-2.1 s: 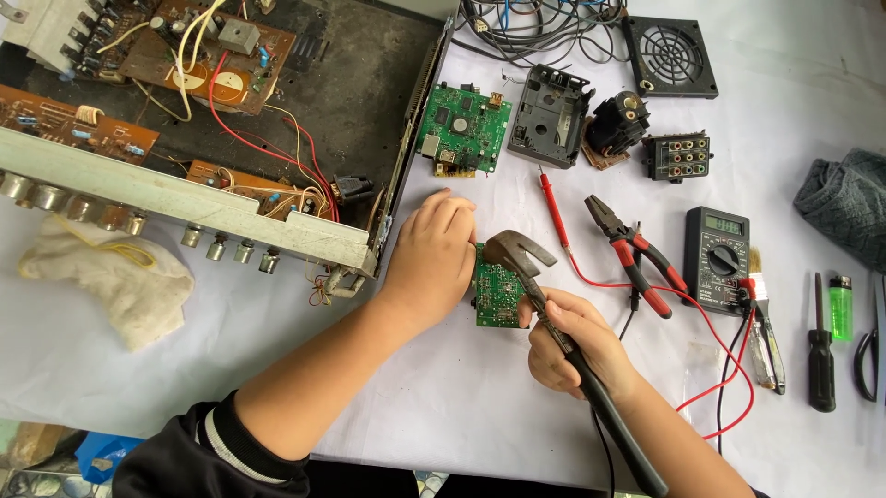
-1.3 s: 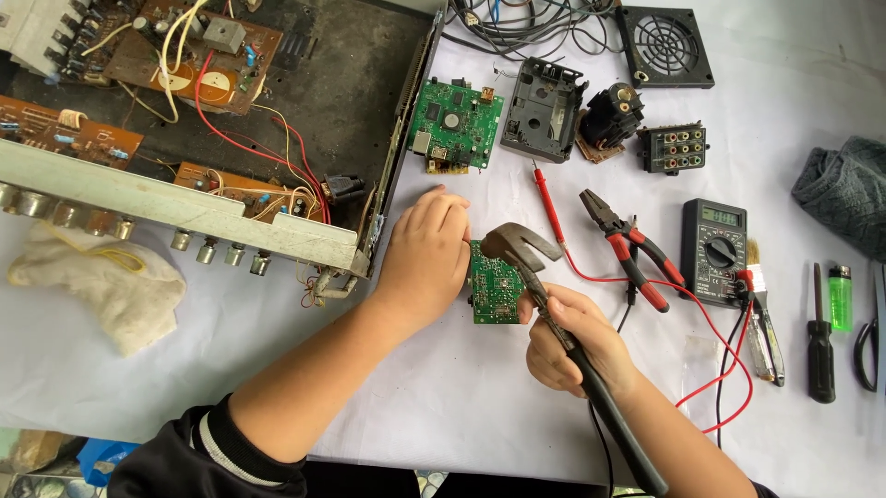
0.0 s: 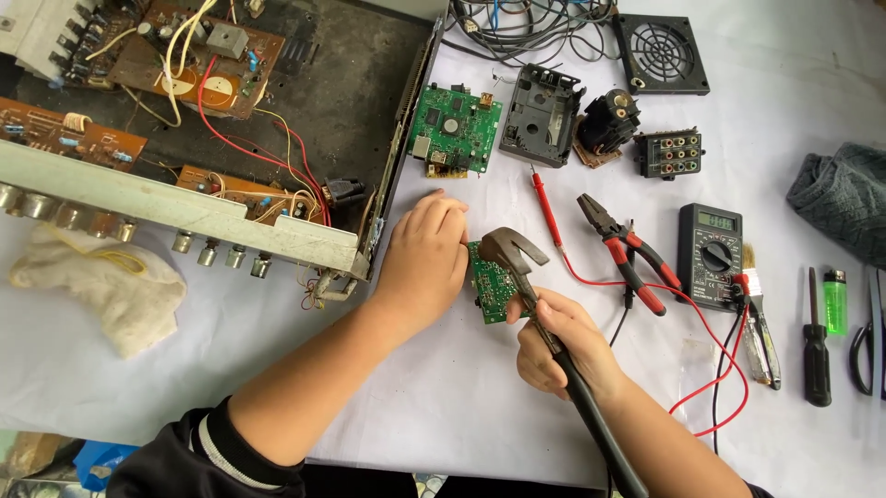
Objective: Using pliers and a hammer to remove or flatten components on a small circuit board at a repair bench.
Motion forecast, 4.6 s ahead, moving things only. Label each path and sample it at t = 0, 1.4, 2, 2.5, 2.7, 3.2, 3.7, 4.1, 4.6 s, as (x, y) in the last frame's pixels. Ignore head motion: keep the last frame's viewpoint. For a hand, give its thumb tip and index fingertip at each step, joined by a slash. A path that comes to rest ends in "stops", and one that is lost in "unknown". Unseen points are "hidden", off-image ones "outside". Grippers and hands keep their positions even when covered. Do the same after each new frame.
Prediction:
claw hammer with black handle: (559, 351) (536, 374) (534, 380) (546, 369) (575, 357) (594, 345) stops
small circuit board with green and brown sides: (496, 282) (495, 283) (494, 286) (493, 286) (501, 282) (511, 297) (522, 285) (511, 261) (485, 255)
left hand: (453, 244)/(457, 249) (450, 239)/(458, 246) (450, 238)/(458, 248) (449, 239)/(459, 248) (449, 246)/(473, 236) (468, 291)/(519, 276) (495, 279)/(509, 273) (492, 256)/(502, 244) (478, 237)/(473, 235)
right hand: (549, 307)/(511, 320) (521, 395)/(516, 379) (521, 404)/(516, 386) (539, 380)/(532, 363) (558, 335)/(554, 324) (577, 299)/(569, 283) (586, 296)/(582, 279) (584, 296)/(579, 278) (579, 299)/(575, 282)

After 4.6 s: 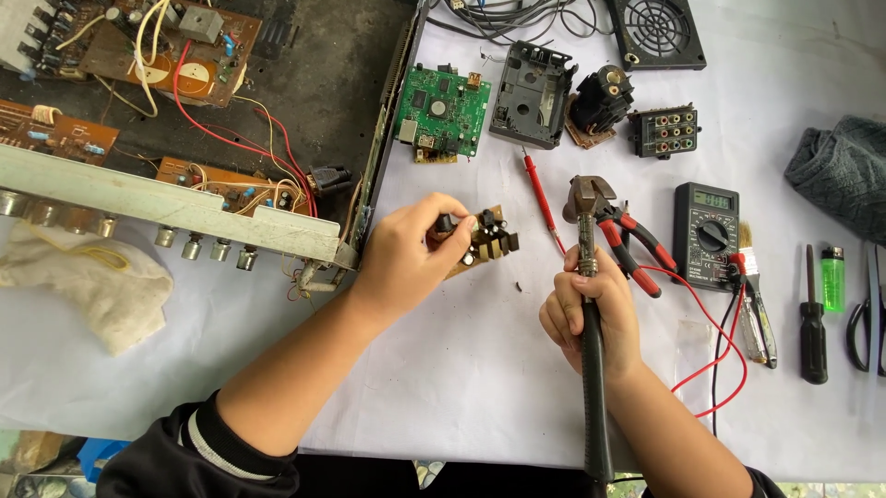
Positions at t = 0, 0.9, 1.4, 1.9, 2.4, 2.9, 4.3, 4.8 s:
claw hammer with black handle: (591, 324) (564, 348) (562, 343) (560, 344) (560, 346) (556, 346) (559, 332) (542, 350)
small circuit board with green and brown sides: (479, 241) (472, 245) (475, 241) (477, 241) (478, 241) (474, 243) (469, 260) (469, 260)
left hand: (471, 223)/(466, 221) (455, 214)/(463, 196) (460, 219)/(464, 209) (464, 217)/(465, 205) (454, 216)/(464, 191) (451, 215)/(462, 187) (427, 203)/(458, 209) (427, 203)/(455, 201)
right hand: (576, 283)/(571, 266) (553, 305)/(514, 308) (549, 294)/(511, 296) (543, 300)/(512, 297) (539, 301)/(511, 292) (543, 301)/(513, 294) (560, 290)/(507, 291) (533, 306)/(486, 321)

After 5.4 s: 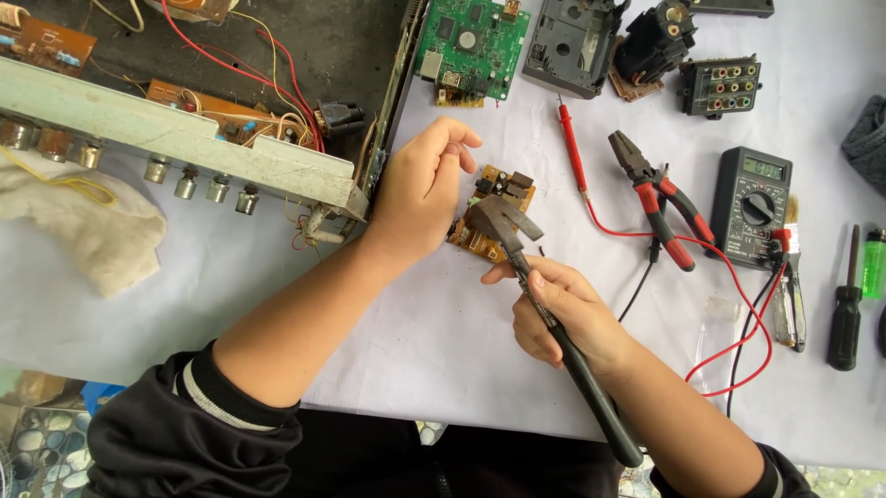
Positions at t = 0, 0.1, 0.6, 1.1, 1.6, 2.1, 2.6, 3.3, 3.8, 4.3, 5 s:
claw hammer with black handle: (551, 322) (552, 324) (549, 334) (551, 344) (551, 345) (558, 337) (557, 324) (556, 330) (582, 313) (571, 319) (556, 316)
left hand: (444, 149)/(476, 150) (444, 149)/(475, 150) (445, 148)/(475, 151) (446, 150)/(476, 152) (447, 150)/(478, 153) (445, 147)/(475, 151) (445, 146)/(475, 150) (445, 144)/(474, 150) (445, 148)/(475, 151) (482, 176)/(504, 182) (479, 177)/(504, 190)
right hand: (541, 275)/(492, 278) (542, 279)/(495, 280) (534, 291)/(492, 289) (523, 302)/(485, 295) (518, 311)/(485, 296) (541, 302)/(494, 286) (546, 290)/(491, 275) (532, 303)/(486, 285) (569, 279)/(508, 265) (548, 296)/(499, 267) (535, 299)/(492, 269)

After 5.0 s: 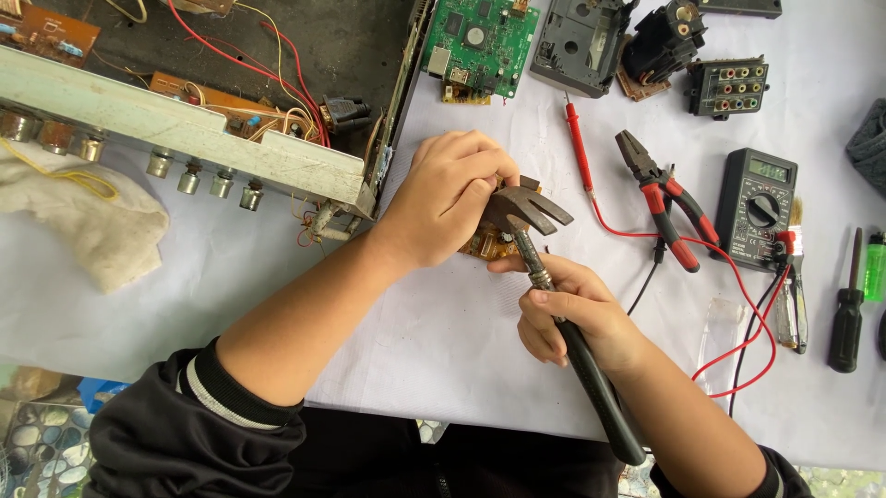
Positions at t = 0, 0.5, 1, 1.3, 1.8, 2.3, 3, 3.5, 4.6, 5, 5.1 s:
claw hammer with black handle: (562, 317) (582, 317) (577, 309) (582, 306) (578, 308) (576, 313) (576, 324) (571, 327) (573, 322) (568, 325) (566, 324)
left hand: (487, 176)/(512, 190) (482, 158)/(515, 153) (471, 168)/(510, 151) (477, 173)/(510, 157) (482, 172)/(508, 161) (487, 168)/(503, 158) (483, 167)/(499, 166) (473, 167)/(500, 167) stops
right hand: (541, 300)/(498, 268) (568, 309)/(523, 274) (596, 256)/(524, 268) (590, 257)/(531, 256) (577, 271)/(529, 258) (566, 282)/(530, 260) (563, 287)/(529, 276) (554, 287)/(523, 274) (562, 285)/(529, 272) (553, 289)/(521, 277) (555, 288)/(522, 276)

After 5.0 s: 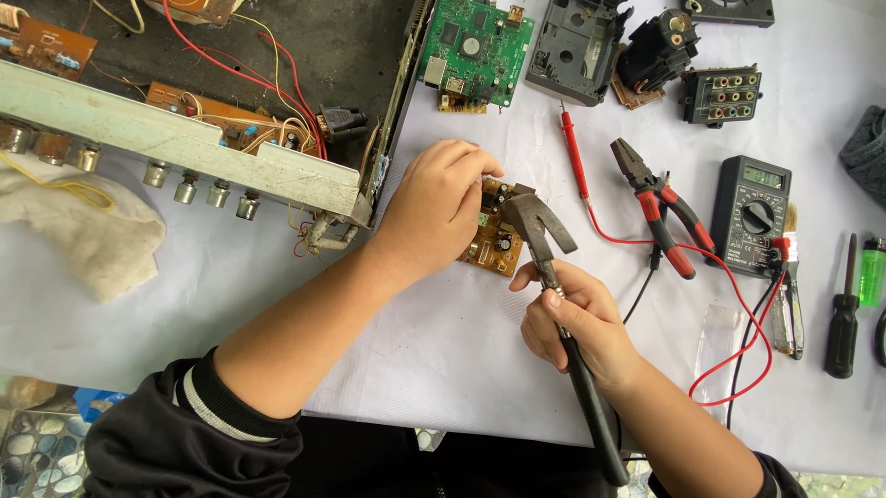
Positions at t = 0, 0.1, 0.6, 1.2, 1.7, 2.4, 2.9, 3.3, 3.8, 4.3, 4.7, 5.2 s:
claw hammer with black handle: (565, 332) (563, 331) (569, 332) (579, 315) (573, 326) (590, 323) (607, 315) (609, 314) (607, 314) (605, 313) (605, 313) (571, 336)
left hand: (470, 177)/(496, 177) (470, 176)/(495, 177) (471, 177)/(497, 177) (471, 175)/(497, 176) (469, 175)/(496, 177) (469, 181)/(493, 191) (478, 198)/(498, 205) (480, 203)/(510, 214) (480, 197)/(510, 218) (481, 197)/(513, 218) (463, 197)/(510, 187) (459, 195)/(503, 181)
right hand: (550, 297)/(518, 284) (552, 295)/(518, 283) (558, 297)/(523, 286) (571, 280)/(530, 272) (560, 287)/(517, 273) (591, 276)/(531, 259) (609, 253)/(560, 252) (615, 247)/(568, 251) (616, 246)/(569, 253) (613, 247)/(568, 255) (612, 248)/(565, 257) (563, 288)/(528, 285)

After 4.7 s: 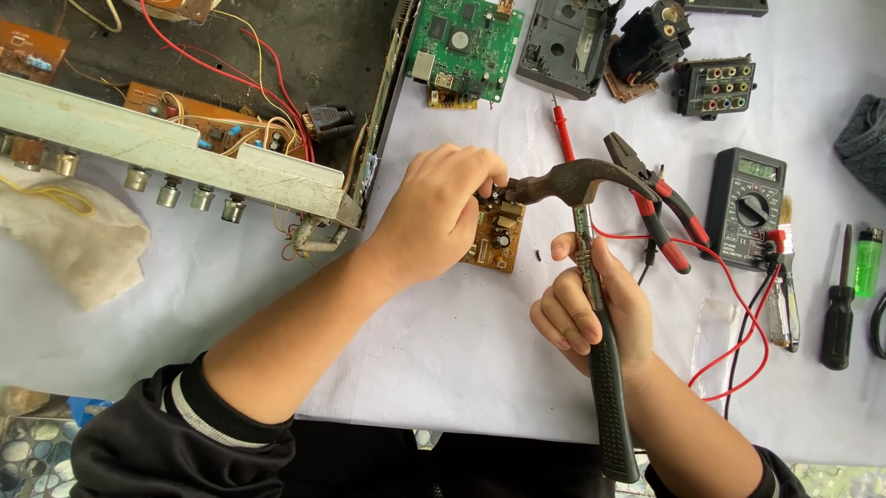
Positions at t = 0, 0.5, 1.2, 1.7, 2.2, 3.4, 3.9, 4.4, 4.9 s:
claw hammer with black handle: (599, 311) (566, 335) (559, 335) (581, 328) (586, 324) (569, 334) (563, 339) stops
right hand: (606, 245)/(558, 255) (557, 286)/(521, 283) (542, 289)/(509, 285) (575, 277)/(530, 278) (581, 272)/(533, 275) (560, 291)/(517, 284) (553, 293)/(513, 286) stops

